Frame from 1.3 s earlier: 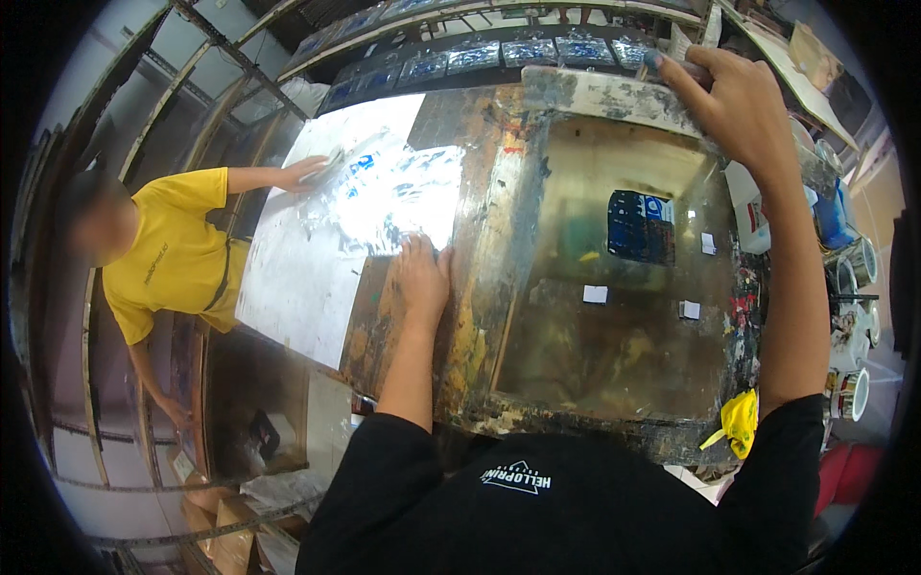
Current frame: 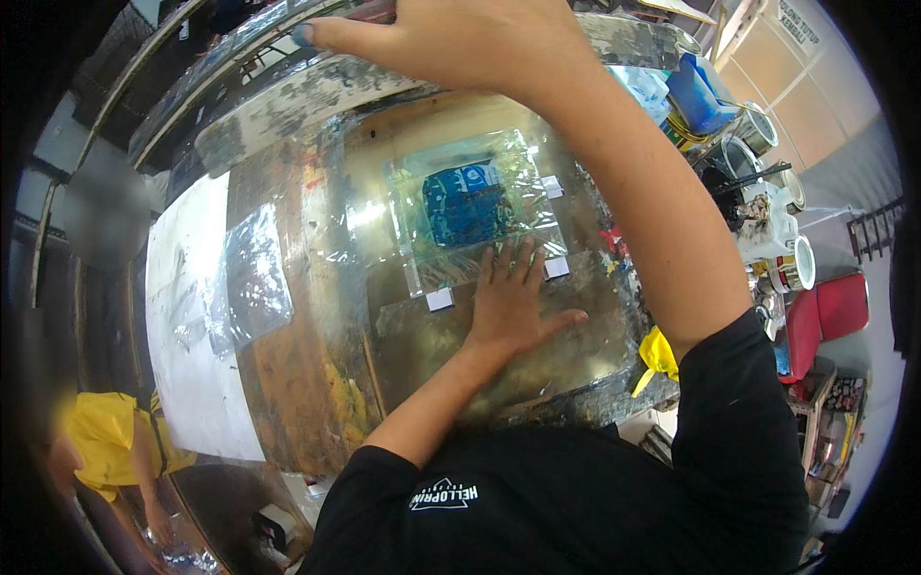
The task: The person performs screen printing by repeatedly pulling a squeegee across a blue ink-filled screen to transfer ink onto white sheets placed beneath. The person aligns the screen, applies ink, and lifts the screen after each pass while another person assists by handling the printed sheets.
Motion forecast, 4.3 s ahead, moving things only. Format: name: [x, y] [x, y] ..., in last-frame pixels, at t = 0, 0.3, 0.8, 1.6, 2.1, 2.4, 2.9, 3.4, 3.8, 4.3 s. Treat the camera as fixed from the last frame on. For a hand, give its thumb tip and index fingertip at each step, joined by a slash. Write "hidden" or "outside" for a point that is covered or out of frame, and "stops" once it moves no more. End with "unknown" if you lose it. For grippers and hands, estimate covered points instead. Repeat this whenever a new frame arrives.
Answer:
wooden screen printing frame: [417, 79] [435, 147] [461, 191] [456, 188] [463, 177] [439, 133] [407, 81] [350, 109] [348, 106] [363, 103]
wooden squeegee: [386, 14] [433, 123] [480, 270] [434, 119] [475, 255] [420, 87] [388, 15] [415, 28] stops
clear plastic sheet: [475, 210] [474, 251] [474, 251] [474, 251] [474, 251] [474, 251] [450, 199] [243, 277] [219, 281] [219, 281]
clear plastic sheet: [250, 276] [250, 276] [250, 276] [250, 276] [250, 276] [250, 276] [250, 276] [252, 278] [253, 280] [291, 272]
left hand: [575, 311]/[532, 244] [368, 250]/[333, 224] [428, 328]/[373, 290] [426, 333]/[355, 291] [403, 304]/[347, 274] [385, 247]/[313, 220] [395, 252]/[393, 254] [216, 326]/[214, 327] [298, 309]/[274, 302] [366, 296]/[353, 284]
right hand: [324, 26]/[431, 26] [395, 141]/[443, 100] [487, 287]/[477, 265] [438, 130]/[429, 116] [466, 272]/[480, 234] [370, 119]/[441, 86] [334, 26]/[438, 27] [366, 48]/[439, 25] [376, 40]/[436, 17] [355, 48]/[421, 16]

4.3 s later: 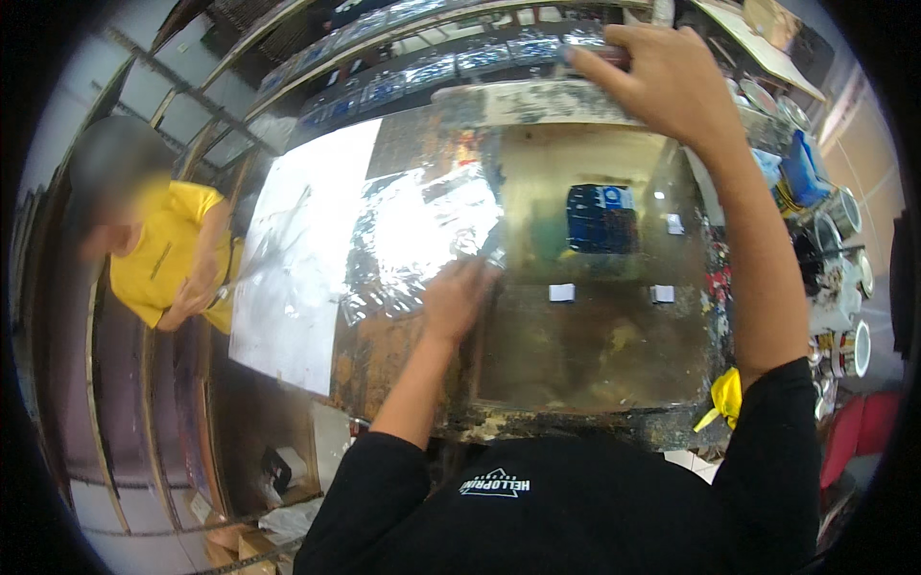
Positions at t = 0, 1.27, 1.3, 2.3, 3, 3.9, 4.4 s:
wooden screen printing frame: [561, 103] [598, 166] [609, 170] [594, 207] [595, 198] [580, 103] [549, 104]
wooden squeegee: [616, 57] [603, 135] [602, 160] [586, 162] [601, 226] [605, 49] [618, 58]
clear plastic sheet: [432, 230] [618, 256] [618, 256] hidden hidden [600, 216] [376, 249]
left hand: [492, 273]/[481, 260] [550, 231]/[513, 193] [532, 234]/[500, 193] [533, 327]/[494, 278] [538, 311]/[485, 257] [547, 262]/[541, 259] [312, 292]/[307, 291]
right hand: [572, 60]/[613, 50] [585, 142]/[613, 117] [591, 166]/[614, 138] [591, 175]/[588, 157] [600, 244]/[601, 221] [569, 43]/[632, 67] [584, 59]/[630, 61]

